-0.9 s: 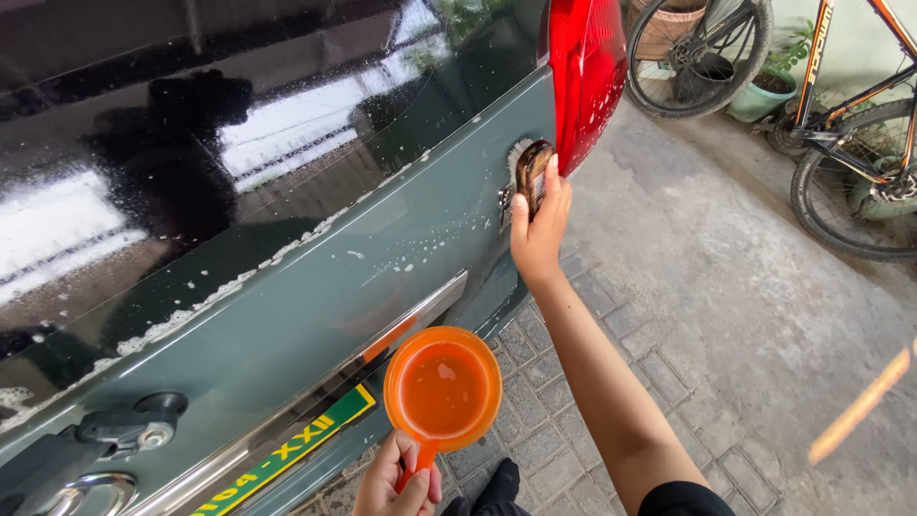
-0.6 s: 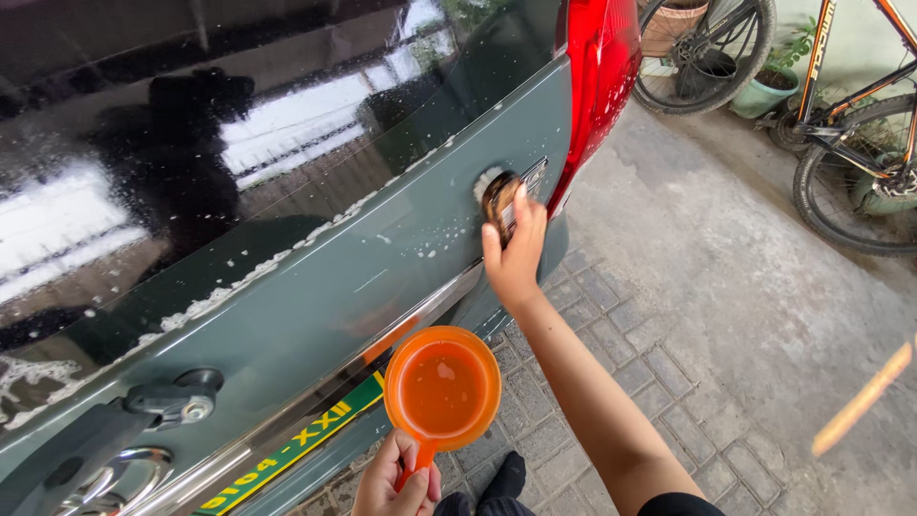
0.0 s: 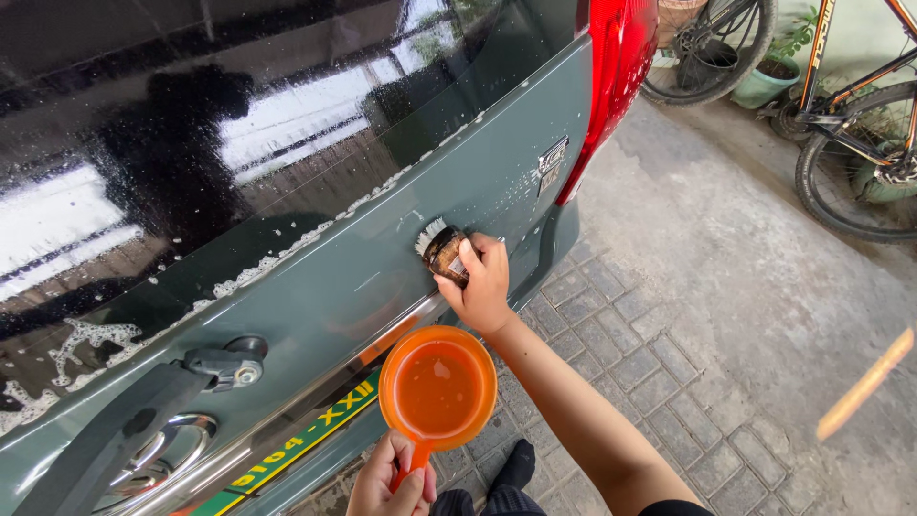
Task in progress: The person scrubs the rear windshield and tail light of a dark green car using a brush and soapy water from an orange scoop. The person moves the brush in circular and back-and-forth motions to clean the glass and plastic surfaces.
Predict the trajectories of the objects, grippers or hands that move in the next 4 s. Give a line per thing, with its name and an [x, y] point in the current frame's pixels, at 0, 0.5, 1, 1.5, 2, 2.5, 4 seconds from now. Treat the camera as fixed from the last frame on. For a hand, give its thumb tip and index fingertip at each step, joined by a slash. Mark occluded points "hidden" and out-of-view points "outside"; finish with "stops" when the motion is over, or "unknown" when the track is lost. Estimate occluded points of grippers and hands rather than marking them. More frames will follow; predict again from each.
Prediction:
wooden scrub brush: [446, 251] [499, 207] [462, 244] [339, 306] [297, 271] [337, 345] [218, 456]
orange plastic scoop: [437, 388] [412, 407] [390, 421] [366, 439] [344, 460] [335, 479] outside
left hand: [420, 471]/[407, 465] [395, 491]/[381, 485] [370, 509]/[357, 505] outside outside outside outside
right hand: [442, 271]/[468, 235] [487, 231]/[520, 193] [452, 266]/[485, 233] [341, 333]/[350, 295] [314, 304]/[306, 259] [342, 364]/[339, 332] [251, 447]/[195, 476]

